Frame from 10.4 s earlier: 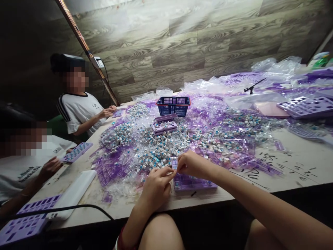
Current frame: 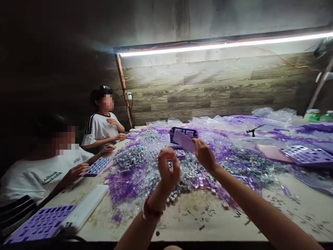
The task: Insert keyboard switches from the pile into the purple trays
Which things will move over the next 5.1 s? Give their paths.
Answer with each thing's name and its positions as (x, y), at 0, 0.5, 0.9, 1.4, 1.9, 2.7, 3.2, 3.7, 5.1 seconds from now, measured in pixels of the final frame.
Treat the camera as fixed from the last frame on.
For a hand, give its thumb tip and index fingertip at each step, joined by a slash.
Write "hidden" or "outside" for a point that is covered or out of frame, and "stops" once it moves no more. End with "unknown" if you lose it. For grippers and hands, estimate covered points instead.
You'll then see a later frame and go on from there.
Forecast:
purple tray with square slots: (185, 141) (199, 208) (197, 208) (194, 211) (197, 212) (198, 215) stops
left hand: (171, 150)/(171, 147) (169, 159)/(170, 154) (165, 167)/(167, 163) (179, 185)/(181, 182) (179, 185)/(180, 187) (180, 186)/(180, 187) (179, 183)/(183, 183) (175, 182)/(181, 184) (162, 169)/(164, 171)
right hand: (196, 145)/(193, 141) (226, 213)/(211, 210) (225, 221)/(209, 217) (213, 218)/(203, 212) (202, 190)/(195, 188) (192, 188)/(188, 190) (188, 198)/(183, 198) (188, 201)/(184, 207) (190, 201)/(187, 208)

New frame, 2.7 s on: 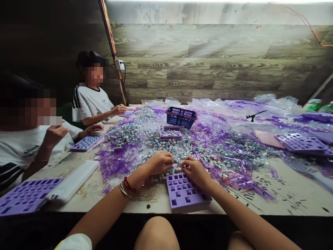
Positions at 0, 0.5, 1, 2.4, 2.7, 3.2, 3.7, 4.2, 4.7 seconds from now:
left hand: (172, 165)/(172, 166) (172, 162)/(176, 162) (168, 161)/(173, 164) (155, 149)/(157, 150) (155, 147)/(158, 146) (181, 165)/(183, 166) (181, 173)/(180, 171) (179, 182)/(178, 177) (179, 182)/(176, 179)
right hand: (184, 167)/(180, 169) (179, 177)/(174, 177) (180, 179)/(175, 184) (181, 179)/(177, 185) (181, 180)/(175, 183) (187, 173)/(182, 166) (183, 175)/(179, 172) (182, 178)/(179, 177) (182, 179)/(178, 178)

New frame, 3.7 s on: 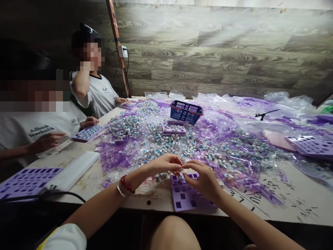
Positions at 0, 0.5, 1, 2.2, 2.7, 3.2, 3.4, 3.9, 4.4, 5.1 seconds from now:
left hand: (185, 170)/(183, 169) (181, 179)/(180, 174) (182, 179)/(178, 176) (181, 181)/(180, 181) (180, 179)/(179, 180) (181, 177)/(182, 179) (181, 178)/(181, 180) (181, 178)/(183, 181) (180, 178)/(177, 180) (171, 150)/(172, 153)
right hand: (186, 172)/(182, 169) (185, 175)/(182, 174) (185, 177)/(180, 175) (185, 175)/(183, 181) (187, 176)/(186, 182) (187, 176)/(184, 182) (186, 176)/(184, 182) (188, 177)/(186, 183) (187, 176)/(186, 182) (184, 161)/(180, 159)

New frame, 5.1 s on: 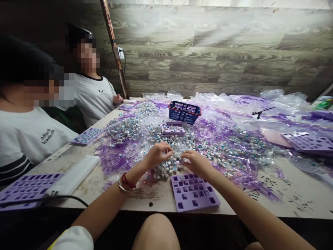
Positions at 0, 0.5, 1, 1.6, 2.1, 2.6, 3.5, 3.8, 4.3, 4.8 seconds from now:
left hand: (170, 151)/(171, 154) (156, 146)/(159, 145) (161, 147)/(162, 146) (183, 170)/(186, 169) (182, 169)/(185, 168) (184, 169)/(184, 162) stops
right hand: (184, 162)/(180, 160) (188, 153)/(184, 150) (192, 177)/(189, 177) (190, 177)/(185, 178) (192, 178)/(185, 178) (191, 176)/(185, 177) (187, 172)/(181, 172) (186, 173)/(179, 173) (189, 174)/(183, 173) (186, 177)/(182, 178)

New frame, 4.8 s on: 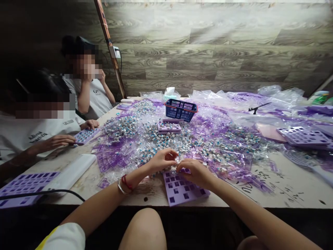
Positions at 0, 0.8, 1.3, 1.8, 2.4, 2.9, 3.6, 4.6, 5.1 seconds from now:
small white keyboard switch: (177, 160) (177, 160) (178, 164) (178, 167) (179, 168) (178, 163) hidden hidden hidden
left hand: (179, 164)/(178, 157) (179, 163)/(178, 157) (180, 169)/(179, 163) (180, 172)/(179, 169) (180, 171)/(179, 169) (180, 171)/(179, 171) (177, 172)/(179, 173) (155, 141)/(161, 137) (147, 141)/(152, 138)
right hand: (181, 173)/(177, 174) (182, 171)/(178, 172) (182, 168)/(181, 167) (182, 172)/(179, 172) (182, 172)/(180, 174) (183, 171)/(180, 176) (182, 168)/(179, 174) (180, 157)/(175, 156) (181, 157)/(174, 156)

